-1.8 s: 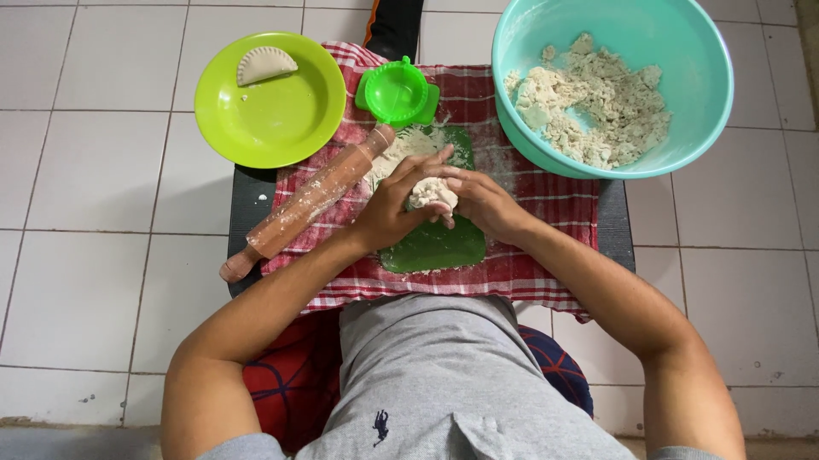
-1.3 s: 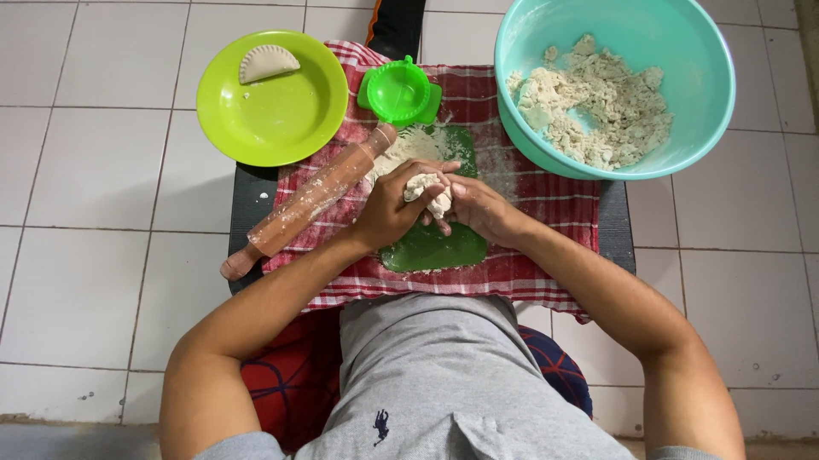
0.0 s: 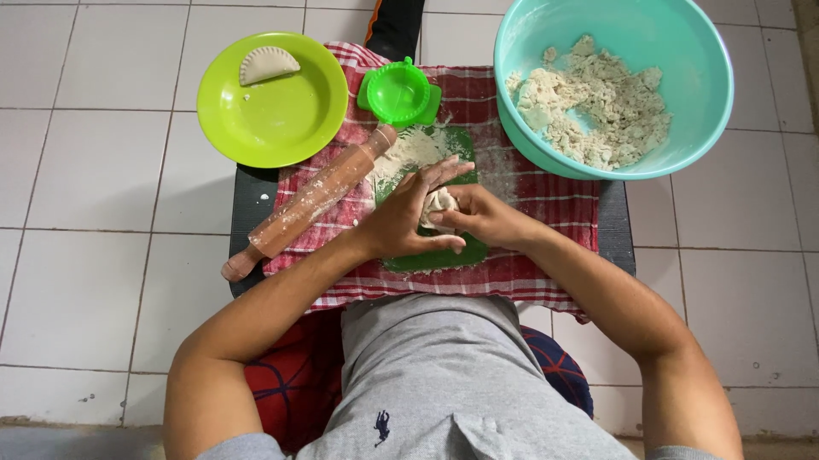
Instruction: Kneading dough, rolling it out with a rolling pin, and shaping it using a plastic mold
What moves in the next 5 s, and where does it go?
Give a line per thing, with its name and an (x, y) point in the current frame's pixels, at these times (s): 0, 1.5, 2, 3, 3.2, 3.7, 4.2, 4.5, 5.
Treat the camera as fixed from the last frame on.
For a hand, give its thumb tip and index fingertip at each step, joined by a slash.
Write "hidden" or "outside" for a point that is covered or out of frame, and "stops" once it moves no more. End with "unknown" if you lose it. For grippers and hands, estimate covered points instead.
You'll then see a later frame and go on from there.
lump of white dough: (439, 206) (440, 158) (439, 155) (431, 149) (432, 148) (434, 158) (431, 158) (438, 163) (463, 158)
left hand: (464, 247)/(458, 158) (418, 147)/(438, 111) (410, 152)/(434, 116) (402, 132)/(429, 116) (404, 124)/(429, 115) (414, 138)/(435, 120) (411, 133)/(435, 112) stops
right hand: (430, 216)/(432, 220) (437, 155)/(422, 152) (445, 160)/(420, 160) (439, 157)/(415, 153) (438, 153)/(413, 152) (438, 154)/(420, 154) (432, 145)/(416, 146) (427, 143)/(422, 145) (442, 129)/(442, 167)

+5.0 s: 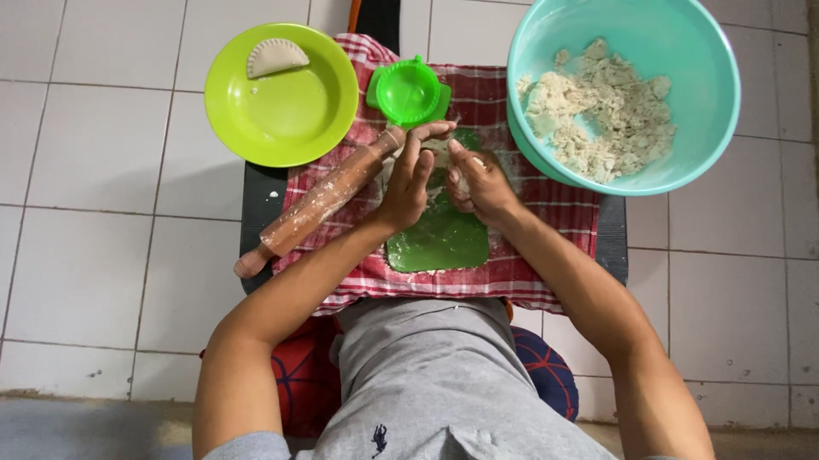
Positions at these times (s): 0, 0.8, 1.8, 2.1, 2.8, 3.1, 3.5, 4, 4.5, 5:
lump of white dough: (471, 171) (442, 167) (440, 180) (438, 183) (452, 168) (446, 165) (452, 170) (433, 167) (441, 169) (432, 195)
left hand: (427, 151)/(447, 126) (462, 170)/(461, 149) (468, 173)/(457, 185) (460, 171)/(442, 194) (468, 177)/(466, 146) (467, 175)/(459, 141) (464, 178)/(466, 138) (440, 169)/(445, 151) (468, 180)/(459, 141) (458, 197)/(456, 192)
right hand: (451, 141)/(449, 178) (498, 126)/(427, 149) (470, 131)/(420, 145) (468, 134)/(420, 147) (473, 129)/(433, 147) (462, 145)/(437, 155) (452, 154)/(445, 169) (446, 158)/(457, 206) (485, 137)/(428, 146) (489, 128)/(431, 151)

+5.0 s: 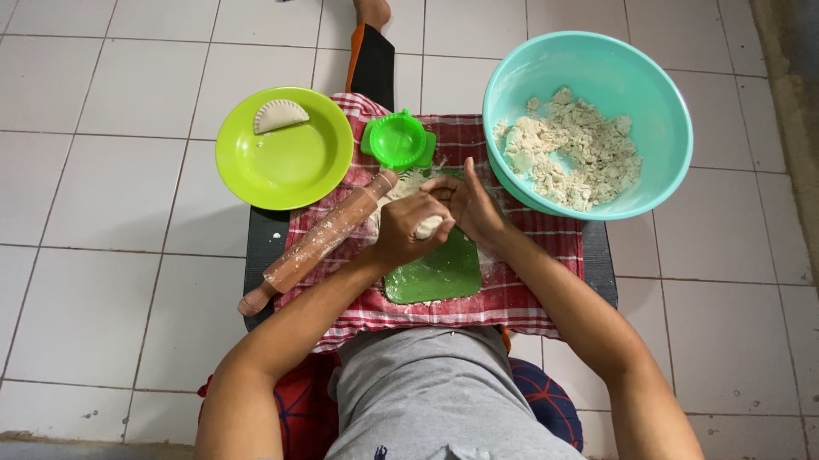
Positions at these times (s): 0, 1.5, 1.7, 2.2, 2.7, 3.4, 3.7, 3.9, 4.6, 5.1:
lump of white dough: (427, 225) (435, 190) (430, 189) (427, 192) (428, 198) (430, 198) (423, 187) (424, 190) (429, 194) (432, 192)
left hand: (452, 226)/(449, 221) (443, 192)/(439, 197) (440, 192)/(442, 194) (437, 188)/(441, 196) (419, 185)/(439, 193) (444, 194)/(445, 186) (429, 183)/(432, 166) (427, 186)/(427, 152) (430, 191)/(440, 159) (437, 186)/(440, 221)
right hand: (475, 162)/(424, 186) (457, 171)/(422, 180) (452, 174)/(420, 185) (446, 182)/(422, 182) (444, 185)/(423, 176) (450, 177)/(420, 184) (447, 181)/(422, 180) (441, 194)/(420, 189) (421, 220)/(421, 223) (431, 207)/(424, 212)

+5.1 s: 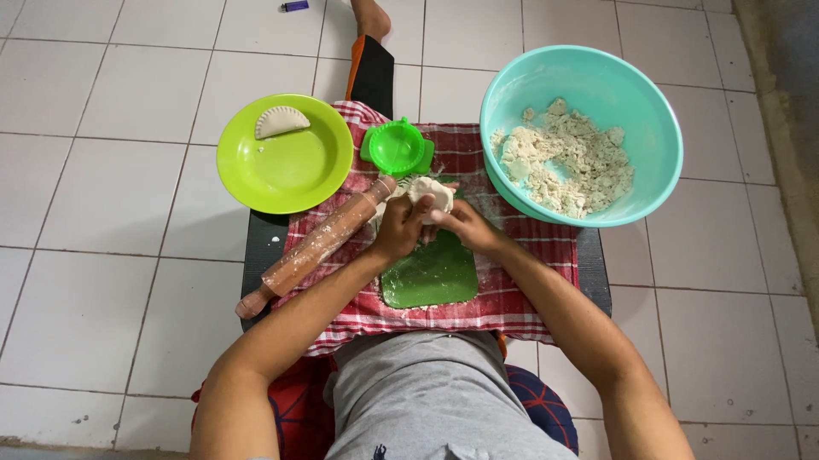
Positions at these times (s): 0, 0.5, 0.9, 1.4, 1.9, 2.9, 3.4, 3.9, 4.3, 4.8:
left hand: (435, 190)/(438, 224) (432, 187)/(442, 218) (439, 198)/(448, 197) (441, 194)/(448, 205) (435, 185)/(445, 202) (441, 201)/(440, 171) (432, 203)/(438, 184) (441, 211)/(449, 184) (439, 222)/(451, 183) (451, 220)/(433, 163)
right hand: (429, 212)/(422, 216) (439, 196)/(425, 214) (446, 186)/(435, 217) (430, 195)/(435, 223) (418, 224)/(417, 227) (424, 220)/(419, 224) (426, 204)/(418, 221) (431, 216)/(423, 218) (433, 218)/(423, 216) (435, 203)/(430, 206)

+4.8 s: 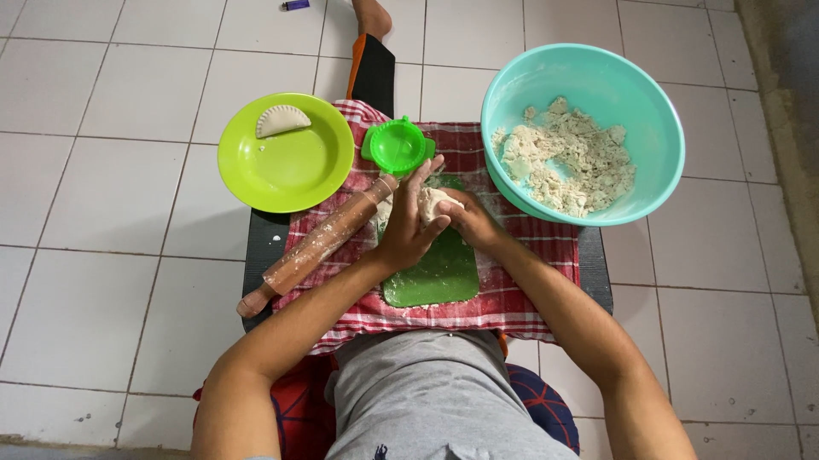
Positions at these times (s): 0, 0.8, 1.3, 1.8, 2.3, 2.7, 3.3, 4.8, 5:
left hand: (451, 220)/(433, 162) (433, 194)/(440, 166) (426, 189)/(446, 173) (422, 189)/(441, 179) (438, 195)/(445, 182) (431, 191)/(443, 183) (435, 197)/(446, 180) (436, 185)/(444, 206) (448, 200)/(453, 188)
right hand: (435, 202)/(430, 206) (463, 182)/(428, 189) (436, 204)/(428, 207) (454, 187)/(425, 200) (446, 189)/(428, 205) (443, 191)/(425, 203) (444, 195)/(426, 206) (417, 230)/(418, 239) (415, 226)/(419, 241)

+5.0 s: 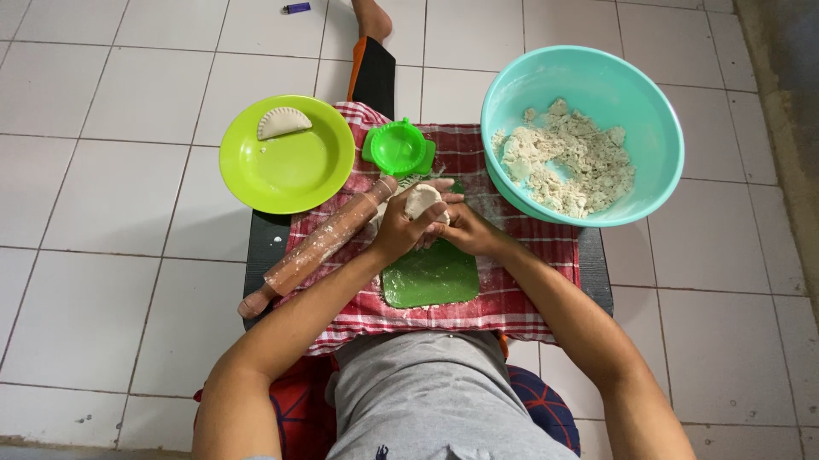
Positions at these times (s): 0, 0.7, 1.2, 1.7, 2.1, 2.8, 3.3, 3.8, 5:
left hand: (449, 200)/(454, 188) (435, 190)/(455, 193) (433, 193)/(449, 179) (433, 191)/(451, 194) (425, 185)/(449, 193) (430, 186)/(439, 211) (440, 203)/(445, 197) (437, 198)/(445, 204) (434, 197)/(439, 200)
right hand: (417, 226)/(420, 241) (421, 213)/(422, 234) (422, 215)/(424, 231) (419, 219)/(421, 231) (419, 218)/(418, 232) (418, 221)/(423, 232) (429, 216)/(428, 222) (421, 222)/(421, 232) (421, 233)/(419, 241)

